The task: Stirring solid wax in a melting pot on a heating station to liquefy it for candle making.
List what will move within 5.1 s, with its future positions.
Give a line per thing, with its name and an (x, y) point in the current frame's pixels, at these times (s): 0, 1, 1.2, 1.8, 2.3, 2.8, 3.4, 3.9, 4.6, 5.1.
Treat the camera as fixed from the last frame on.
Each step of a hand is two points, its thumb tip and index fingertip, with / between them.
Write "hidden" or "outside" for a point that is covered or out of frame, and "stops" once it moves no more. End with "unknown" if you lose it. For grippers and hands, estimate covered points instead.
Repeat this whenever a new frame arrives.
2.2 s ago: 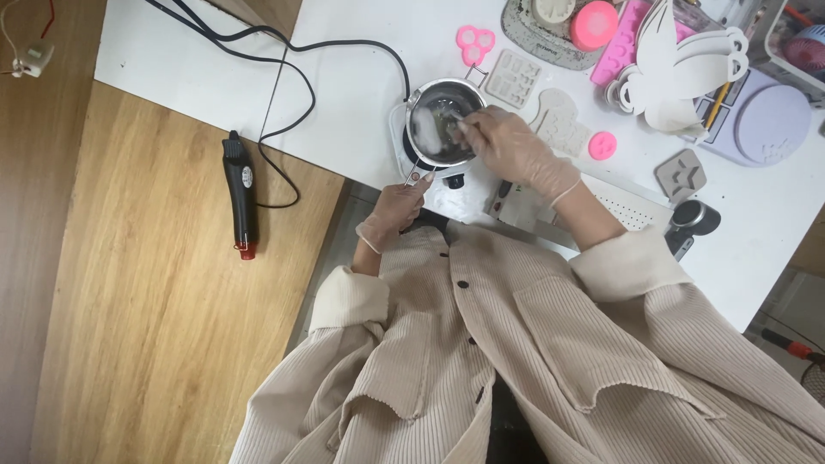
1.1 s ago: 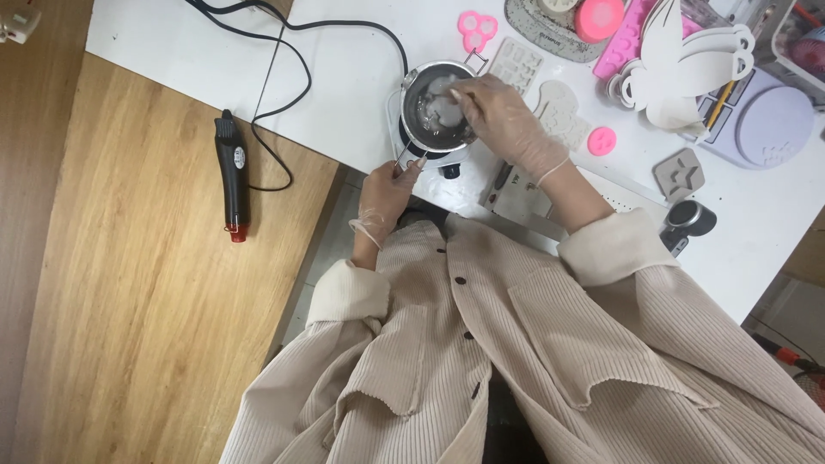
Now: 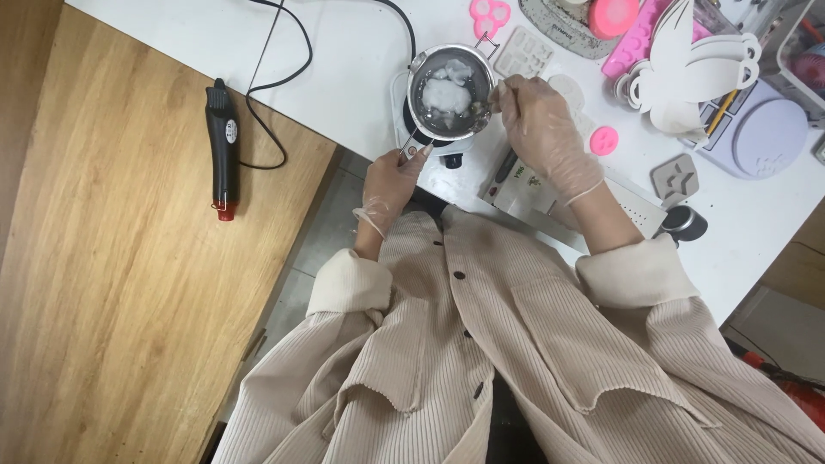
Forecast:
small metal stirring spoon: (482, 108) (458, 93) (468, 107) (474, 84) (465, 109) (454, 93) (476, 105) (455, 106) (465, 110) (458, 101)
right hand: (502, 87)/(499, 98) (473, 99)/(469, 90) (477, 97)/(479, 92) (483, 88)/(484, 84) (476, 105)/(476, 102) (466, 99)/(464, 91) (485, 85)/(486, 92) (466, 104)/(466, 103) (478, 104)/(479, 105) (469, 103)/(468, 99)

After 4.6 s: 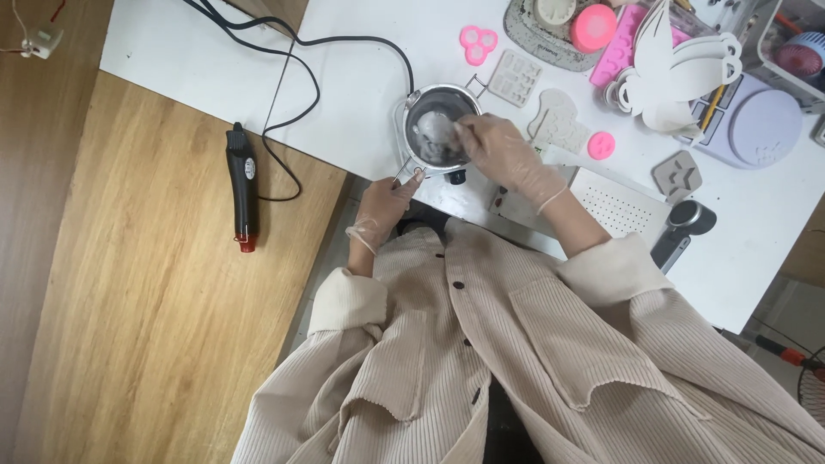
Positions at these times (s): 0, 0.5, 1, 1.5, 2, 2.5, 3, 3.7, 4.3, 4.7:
small metal stirring spoon: (452, 129) (445, 122) (459, 119) (460, 122) (446, 118) (437, 117) (436, 118) (443, 120) (447, 125) (449, 128)
right hand: (464, 123)/(465, 123) (455, 123)/(454, 119) (465, 115)/(467, 114) (471, 107)/(475, 118) (451, 116)/(456, 111) (443, 118)/(450, 113) (437, 122)/(441, 114) (464, 130)/(473, 118) (450, 138)/(453, 126) (454, 129)/(465, 131)

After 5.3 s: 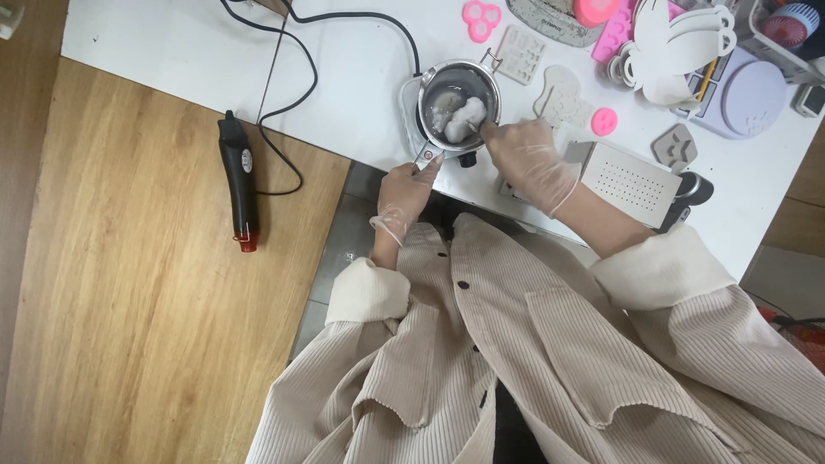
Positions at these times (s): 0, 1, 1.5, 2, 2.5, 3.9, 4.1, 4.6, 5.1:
small metal stirring spoon: (476, 129) (483, 122) (463, 107) (461, 108) (458, 110) (464, 101) (459, 103) stops
right hand: (498, 143)/(500, 138) (497, 125)/(499, 132) (488, 123)/(490, 119) (487, 127)/(487, 120) (482, 125)/(483, 118) (487, 109)/(496, 111) (479, 110)/(488, 114) (470, 103)/(477, 106) (477, 104)/(485, 107)

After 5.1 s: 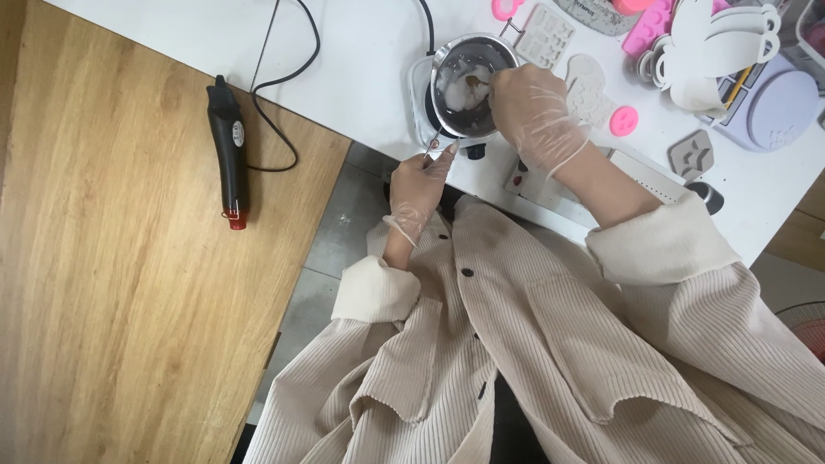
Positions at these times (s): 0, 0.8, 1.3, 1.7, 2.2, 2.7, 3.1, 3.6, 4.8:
small metal stirring spoon: (480, 82) (479, 81) (478, 82) (475, 90) (485, 86) (487, 93) (483, 91) hidden (494, 113)
right hand: (501, 90)/(509, 94) (497, 87)/(504, 92) (498, 89)/(508, 93) (497, 100)/(504, 103) (499, 87)/(527, 98) (503, 94)/(518, 95) (496, 90)/(510, 95) (488, 112)/(493, 98) (502, 113)/(504, 116)

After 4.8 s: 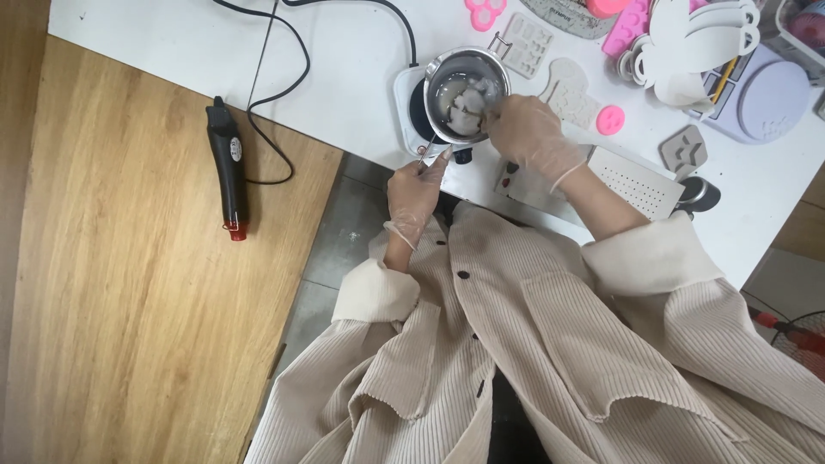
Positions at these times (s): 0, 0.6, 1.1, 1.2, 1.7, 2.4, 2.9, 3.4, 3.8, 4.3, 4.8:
small metal stirring spoon: (483, 116) (469, 101) (458, 107) (458, 106) (468, 86) (468, 93) (471, 98) (465, 105) (458, 108) (470, 99) (465, 93)
right hand: (491, 115)/(494, 118) (490, 115)/(493, 107) (474, 122)/(471, 106) (473, 116)/(475, 107) (486, 100)/(493, 101) (480, 104)/(487, 110) (488, 107)/(491, 109) (483, 110)/(486, 113) (482, 119)/(482, 121) (478, 103)/(493, 112) (475, 103)/(478, 95)

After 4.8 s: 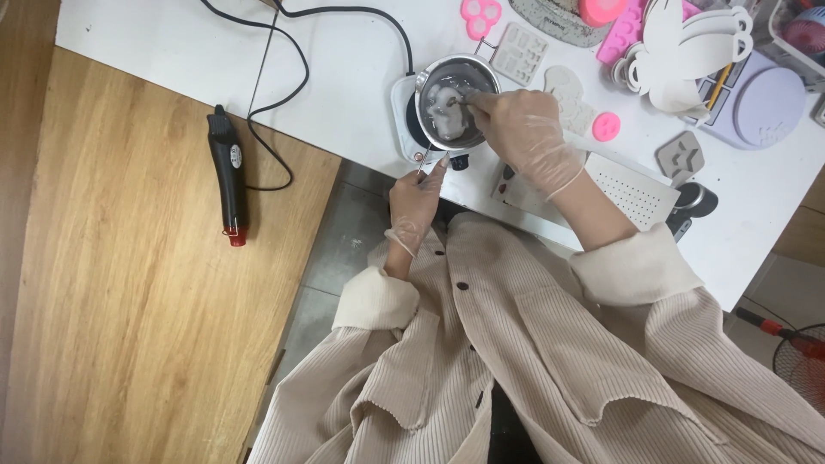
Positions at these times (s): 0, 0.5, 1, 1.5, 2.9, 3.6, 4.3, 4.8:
small metal stirring spoon: (463, 101) (466, 100) (467, 99) (468, 97) (486, 110) (480, 124) (473, 125) (481, 111)
right hand: (473, 109)/(476, 101) (475, 103)/(484, 99) (478, 105)/(483, 99) (476, 101)/(484, 102) (497, 120)/(505, 121) (494, 139)/(505, 146) (502, 139)/(507, 143) (492, 98)/(517, 123)

